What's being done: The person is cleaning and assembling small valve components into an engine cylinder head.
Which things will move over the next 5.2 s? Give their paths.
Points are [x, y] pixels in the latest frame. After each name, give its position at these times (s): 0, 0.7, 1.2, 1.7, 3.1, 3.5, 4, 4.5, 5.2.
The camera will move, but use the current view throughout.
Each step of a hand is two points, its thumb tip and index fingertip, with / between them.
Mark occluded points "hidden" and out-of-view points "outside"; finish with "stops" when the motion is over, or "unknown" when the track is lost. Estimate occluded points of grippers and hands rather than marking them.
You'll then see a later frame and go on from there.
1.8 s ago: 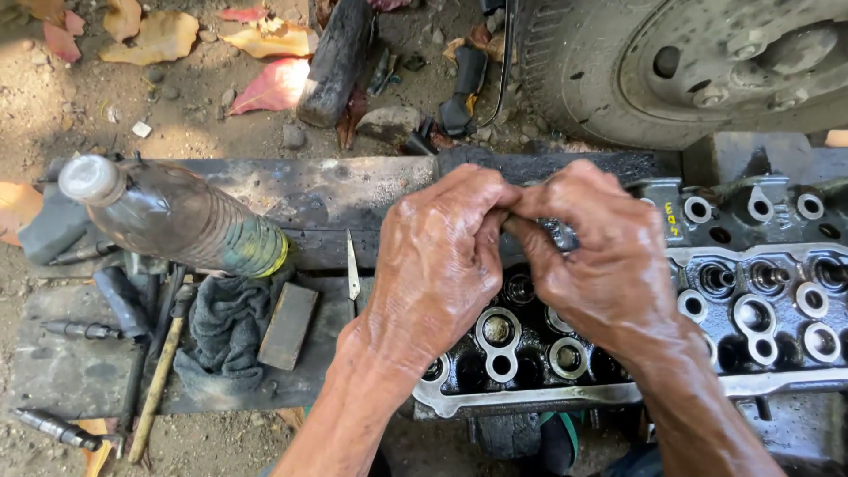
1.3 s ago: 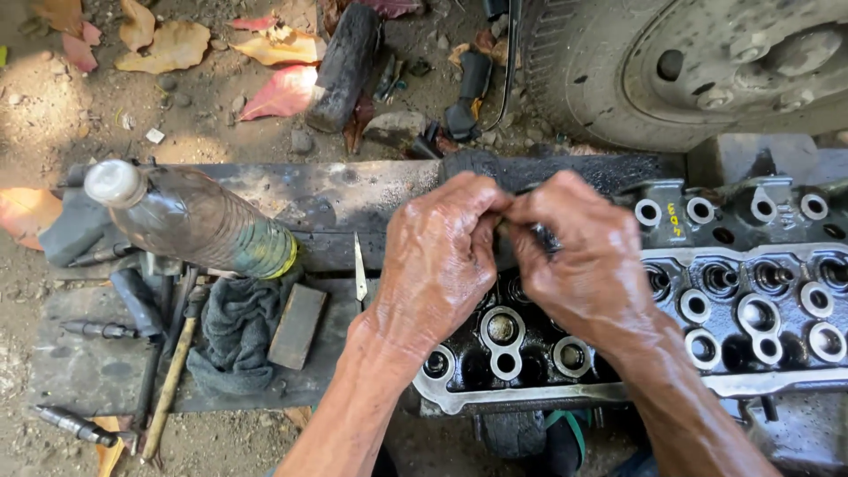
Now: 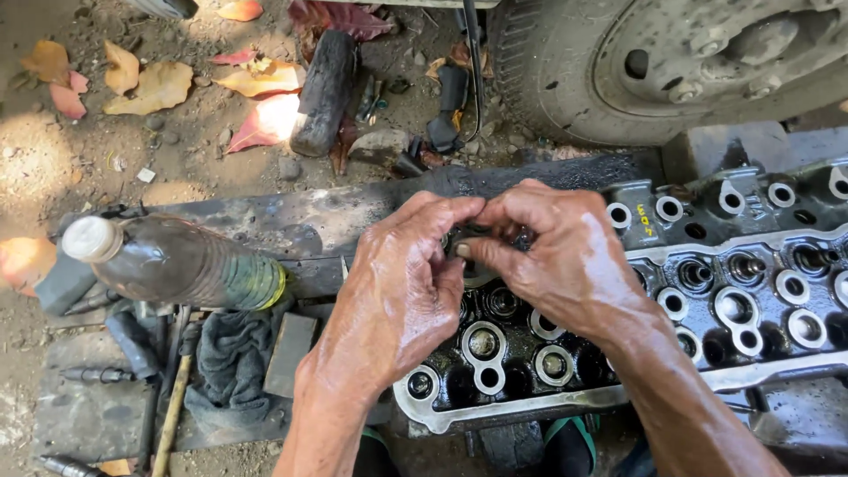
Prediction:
rolled piece of dark sandpaper: [464, 236] [467, 240] [465, 239] [453, 252] [468, 255] stops
left hand: [441, 266]/[473, 210] [452, 251]/[469, 227] [447, 256]/[462, 228] [439, 258]/[452, 240] [463, 249]/[478, 228] [455, 258]/[472, 229] [452, 254]/[470, 236] stops
right hand: [466, 250]/[468, 231] [471, 235]/[473, 225] [470, 236]/[468, 229] [459, 240]/[458, 240] [557, 191]/[564, 166] [554, 198]/[558, 175] [556, 201]/[559, 177] [550, 206]/[553, 181] [547, 204]/[551, 181]

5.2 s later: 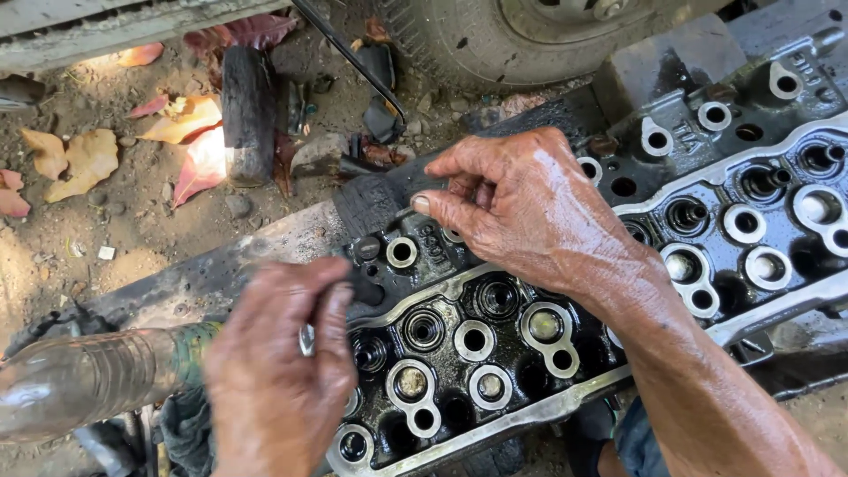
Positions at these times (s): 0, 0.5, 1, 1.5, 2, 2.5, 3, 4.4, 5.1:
rolled piece of dark sandpaper: [360, 288] [361, 286] [370, 284] [371, 284] [371, 287] [317, 276] [346, 258] [379, 253] [367, 279]
left hand: [337, 289]/[347, 265] [347, 284]/[355, 258] [349, 289]/[362, 266] [352, 288]/[369, 267] [350, 290]/[360, 269] [275, 300]/[263, 280] [297, 299]/[280, 244] [351, 289]/[349, 261] [333, 298]/[331, 287]
right hand: [430, 205]/[431, 176] [432, 203]/[433, 172] [435, 201]/[435, 168] [437, 205]/[440, 171] [438, 207]/[444, 176] [415, 238]/[406, 201] [373, 288]/[350, 268] [397, 284]/[400, 266] [372, 280]/[357, 273]

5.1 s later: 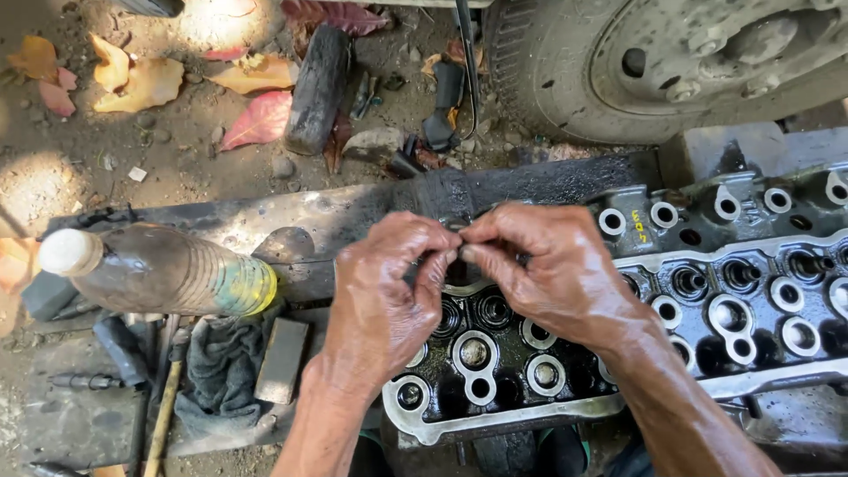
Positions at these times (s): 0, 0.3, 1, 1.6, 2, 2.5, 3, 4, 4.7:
clear plastic bottle with white cap and yellowish liquid: [162, 270] [162, 270] [162, 270] [162, 270] [162, 270] [162, 270] [161, 282] [696, 289] [664, 286]
left hand: [441, 263]/[452, 251] [449, 259]/[459, 248] [426, 270]/[434, 257] [436, 267]/[453, 240] [440, 257]/[452, 240] [248, 221]/[226, 202] [95, 259]/[43, 238] [421, 325]/[421, 287] [483, 356]/[412, 285]
right hand: [476, 257]/[468, 247] [477, 250]/[473, 247] [465, 276]/[447, 253] [469, 259]/[468, 255] [468, 245]/[470, 241] [473, 253]/[478, 233] [477, 259]/[487, 237] [734, 359]/[706, 254] [647, 359]/[655, 269]

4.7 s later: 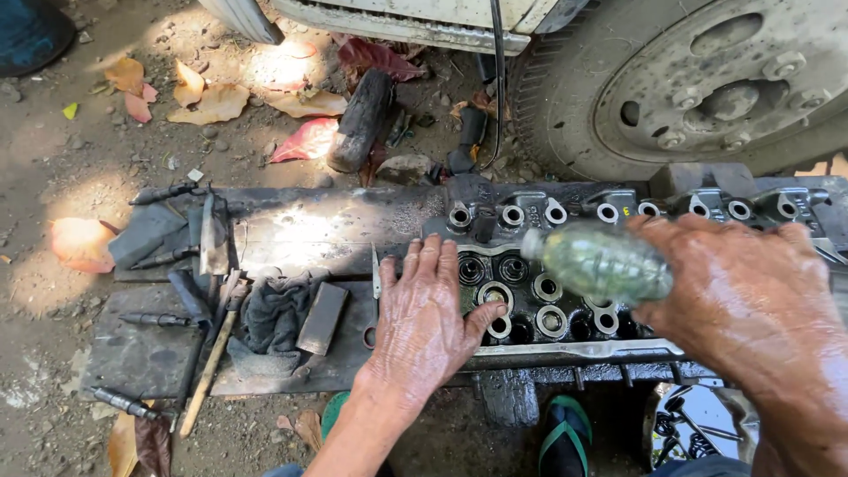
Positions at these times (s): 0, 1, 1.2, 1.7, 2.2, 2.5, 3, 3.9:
clear plastic bottle with white cap and yellowish liquid: [649, 269] [679, 299] [708, 291] [701, 281] [685, 260] [682, 257] [684, 257] [452, 237]
rolled piece of dark sandpaper: [484, 224] [484, 224] [484, 224] [484, 223] [491, 229] [495, 227] [497, 201] [181, 145]
left hand: [500, 307]/[446, 247] [481, 320]/[451, 224] [470, 265]/[471, 213] [488, 230]/[489, 219] [483, 225]/[488, 214] [490, 220]/[496, 213] [486, 201]/[495, 185] [117, 155]/[110, 146]
right hand: [632, 310]/[640, 241] [700, 349]/[678, 260] [720, 341]/[701, 255] [666, 310]/[643, 233] [642, 282]/[624, 209] [639, 286]/[621, 206] [642, 288]/[626, 210] [402, 345]/[438, 189]

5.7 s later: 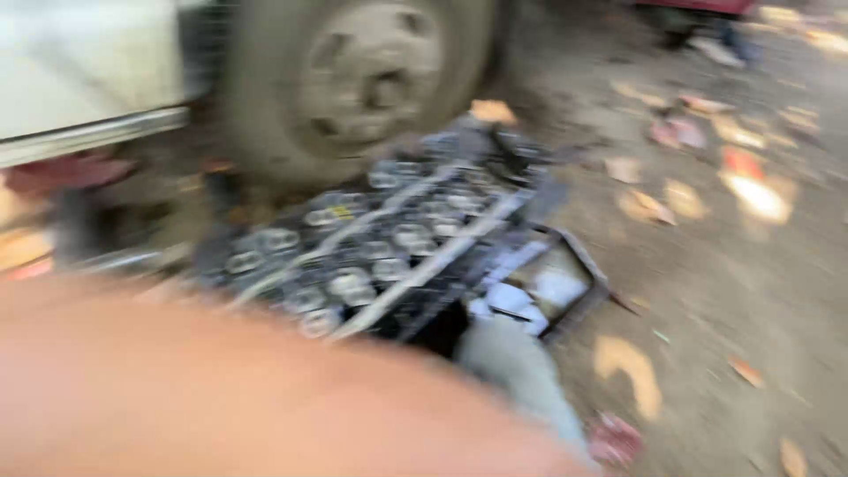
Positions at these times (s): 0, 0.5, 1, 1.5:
rolled piece of dark sandpaper: hidden [196, 267] [212, 292] [208, 274]
right hand: [316, 288]/[322, 303] [239, 258]/[230, 258] [262, 292]/[248, 279] [247, 271]/[253, 272]

